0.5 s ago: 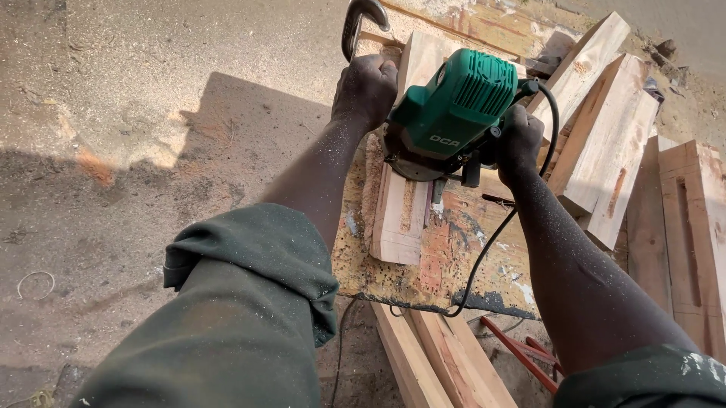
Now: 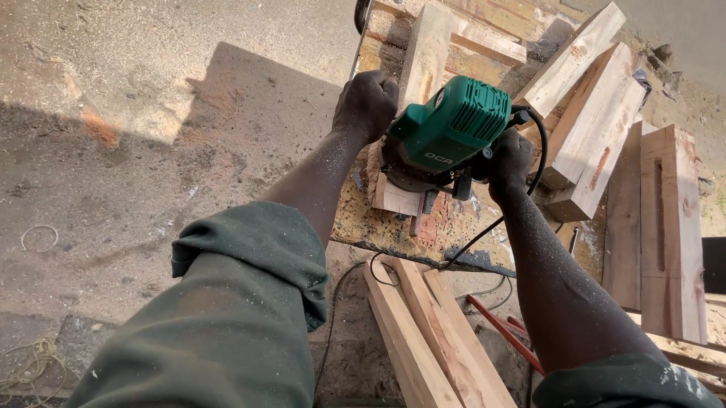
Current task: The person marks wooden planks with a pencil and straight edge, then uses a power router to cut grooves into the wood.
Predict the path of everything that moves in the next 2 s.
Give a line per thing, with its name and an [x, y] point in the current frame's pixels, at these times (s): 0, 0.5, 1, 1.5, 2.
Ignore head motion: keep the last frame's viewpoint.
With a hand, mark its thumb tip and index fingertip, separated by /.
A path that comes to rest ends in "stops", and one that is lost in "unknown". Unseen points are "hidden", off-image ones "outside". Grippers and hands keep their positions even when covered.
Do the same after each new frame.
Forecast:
green power router: [449, 138] [447, 163] [446, 164] [444, 149] [457, 94]
left hand: [388, 80]/[386, 102] [379, 110]/[376, 128] [380, 110]/[379, 129] [386, 91]/[381, 111] [403, 31]/[390, 55]
right hand: [507, 135]/[507, 152] [496, 159]/[495, 170] [496, 158]/[494, 171] [501, 155]/[494, 167] [515, 96]/[509, 113]

